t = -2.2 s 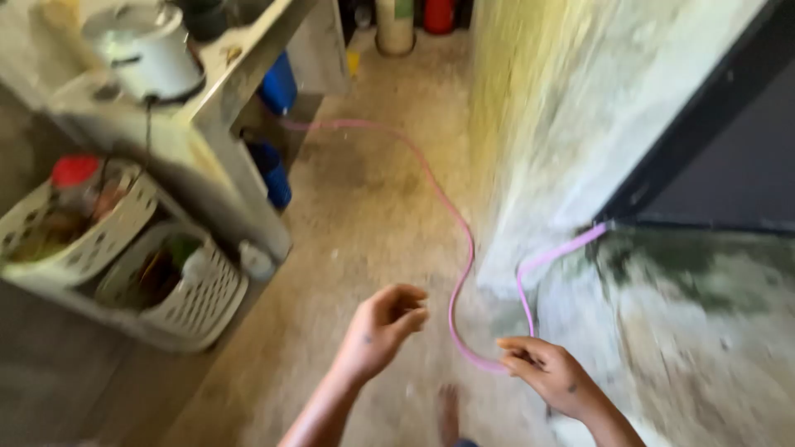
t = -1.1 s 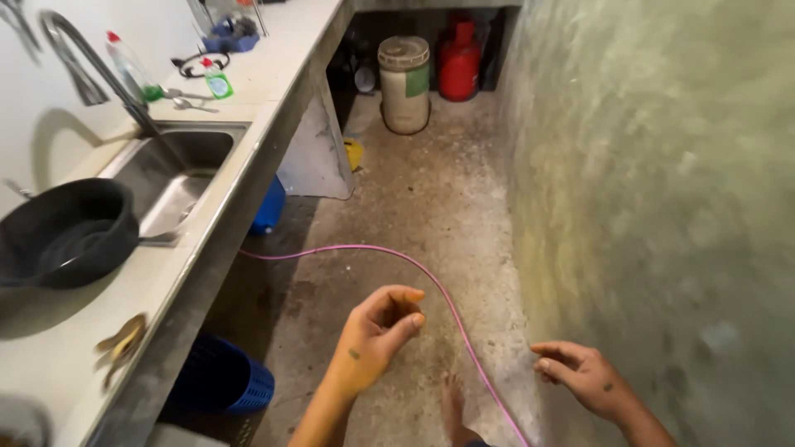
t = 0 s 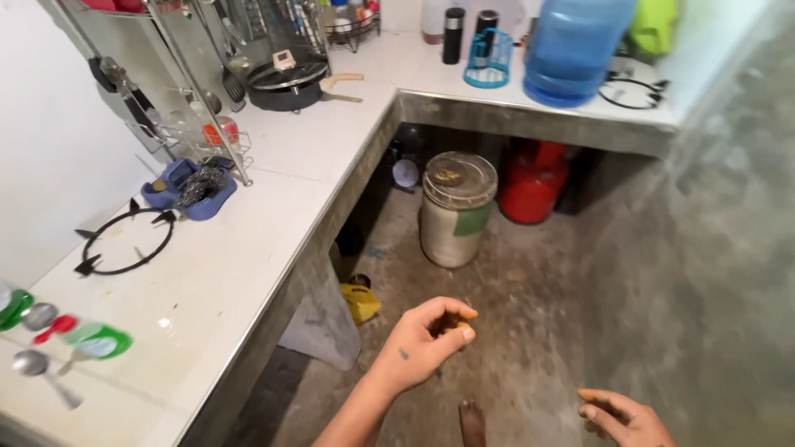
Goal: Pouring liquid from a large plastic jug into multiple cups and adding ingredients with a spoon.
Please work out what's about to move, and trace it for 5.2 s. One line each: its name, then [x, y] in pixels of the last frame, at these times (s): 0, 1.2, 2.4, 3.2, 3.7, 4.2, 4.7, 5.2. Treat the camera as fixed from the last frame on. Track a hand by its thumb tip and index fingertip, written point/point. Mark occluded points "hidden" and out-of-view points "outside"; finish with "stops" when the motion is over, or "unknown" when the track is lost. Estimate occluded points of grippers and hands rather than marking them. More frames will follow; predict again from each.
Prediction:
large white plastic jug: [436, 19] [436, 19] [436, 19] [545, 20] [493, 120] [419, 263] outside outside
metal spoon: hidden hidden outside [461, 33] [456, 76] [406, 105] [451, 277] outside
white jug cap with clear plastic wrap: hidden outside hidden [561, 48] [547, 64] [518, 96] [427, 199] outside
left hand: [469, 333]/[470, 319] [494, 84]/[491, 82] [480, 30]/[477, 30] [464, 33]/[469, 45] [460, 77]/[462, 84] [413, 97]/[417, 101] [426, 241]/[416, 259] outside
right hand: [588, 402]/[583, 394] [539, 36]/[536, 29] outside [548, 54]/[568, 52] unknown

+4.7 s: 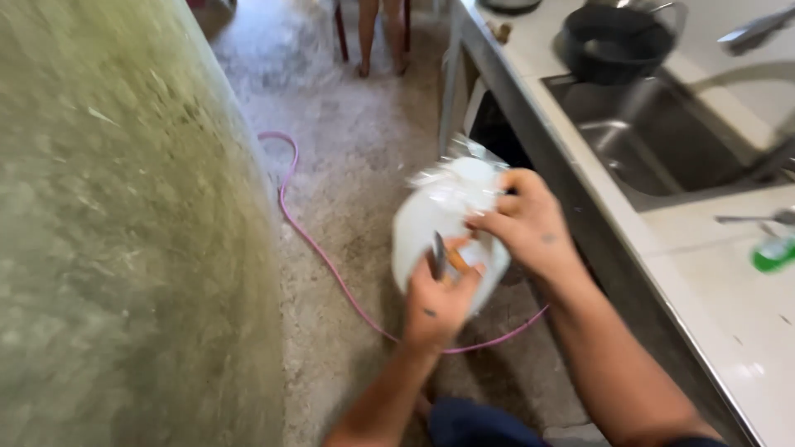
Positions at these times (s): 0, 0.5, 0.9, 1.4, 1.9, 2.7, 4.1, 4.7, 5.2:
large white plastic jug: [441, 230] [302, 184] [261, 76] [243, 19] outside outside outside outside outside
metal spoon: [439, 258] [286, 175] [258, 69] [223, 7] outside outside outside outside outside
white jug cap with clear plastic wrap: [467, 171] [280, 119] [250, 26] outside outside outside outside outside outside
left hand: [484, 269]/[473, 247] [308, 171]/[291, 170] [269, 69]/[257, 70] [236, 4]/[238, 8] outside outside outside outside outside
right hand: [481, 221]/[498, 192] [298, 149]/[306, 137] [272, 57]/[275, 49] outside outside outside outside outside outside

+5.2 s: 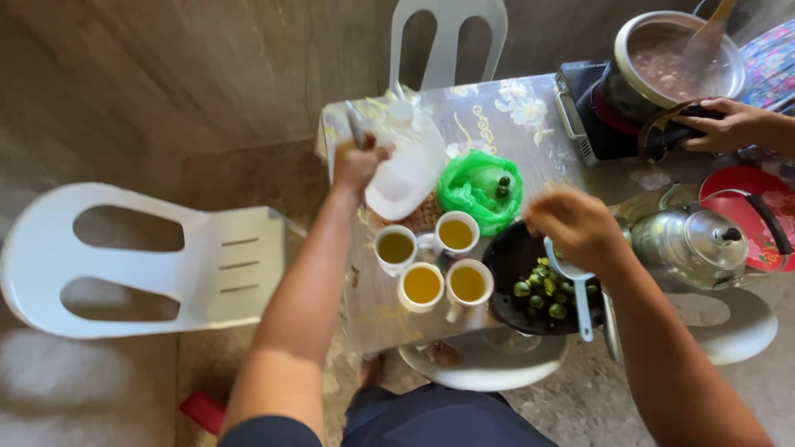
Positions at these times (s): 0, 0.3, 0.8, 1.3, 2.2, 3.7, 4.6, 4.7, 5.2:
white jug cap with clear plastic wrap: [400, 112] [392, 98] [401, 93] [397, 94] [400, 96] [398, 89] stops
left hand: [386, 146]/[380, 143] [390, 143]/[387, 131] [395, 138]/[395, 125] [393, 137]/[390, 124] stops
right hand: [534, 213]/[531, 209] [388, 108]/[419, 97] [390, 106]/[407, 89] [385, 109]/[406, 82] [408, 116]/[387, 88] [399, 108]/[391, 74] [400, 111]/[394, 90] [412, 110]/[387, 93] [398, 107]/[393, 85]

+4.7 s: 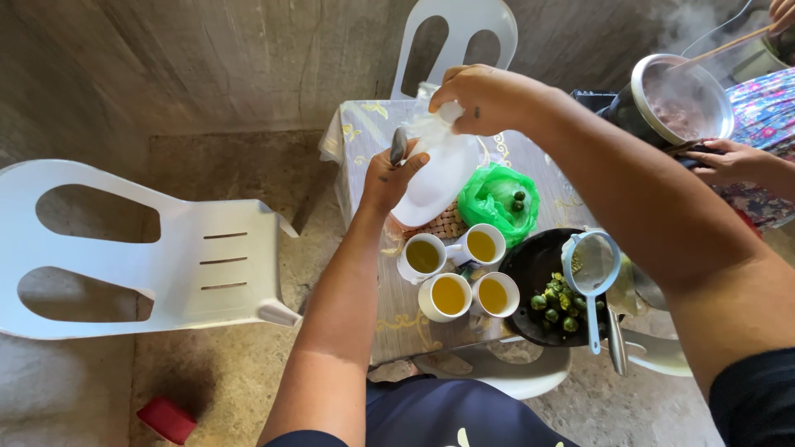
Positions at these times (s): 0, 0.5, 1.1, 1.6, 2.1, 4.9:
large white plastic jug: [435, 174] [432, 174] [426, 180] [427, 168] [421, 160] outside
metal spoon: [397, 149] [395, 149] [387, 163] [380, 155] [371, 153] [326, 273]
white jug cap with clear plastic wrap: [446, 110] [442, 108] [531, 87] [541, 116] [491, 134] hidden
left hand: [425, 157]/[417, 143] [424, 157]/[419, 142] [416, 169]/[413, 154] [414, 159]/[409, 144] [405, 154]/[398, 141] outside
right hand: [457, 131]/[432, 111] [444, 127]/[439, 103] [543, 113]/[534, 77] [595, 100]/[539, 103] [507, 123]/[500, 122] [349, 289]/[343, 281]

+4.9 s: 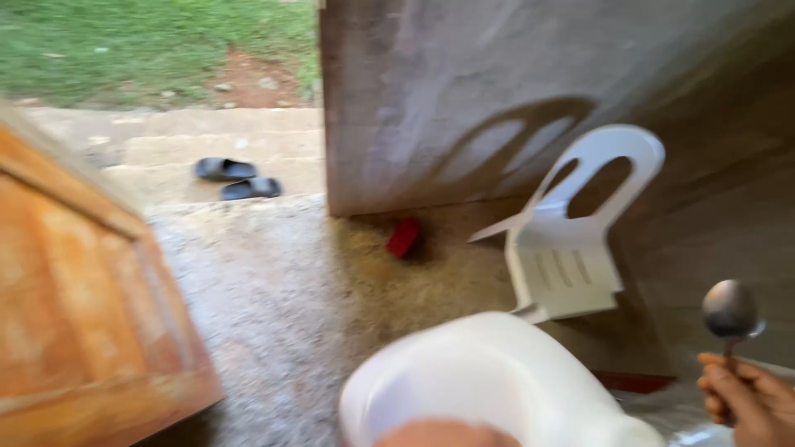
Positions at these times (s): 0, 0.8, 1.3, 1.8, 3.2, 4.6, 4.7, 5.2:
large white plastic jug: [484, 379] [372, 363] [458, 378] [663, 411] outside outside outside [794, 427]
metal spoon: [730, 341] outside outside outside outside outside outside outside
left hand: [497, 431]/[467, 390] [293, 428]/[295, 408] [435, 380]/[445, 368] [666, 399]/[648, 384] outside outside outside outside

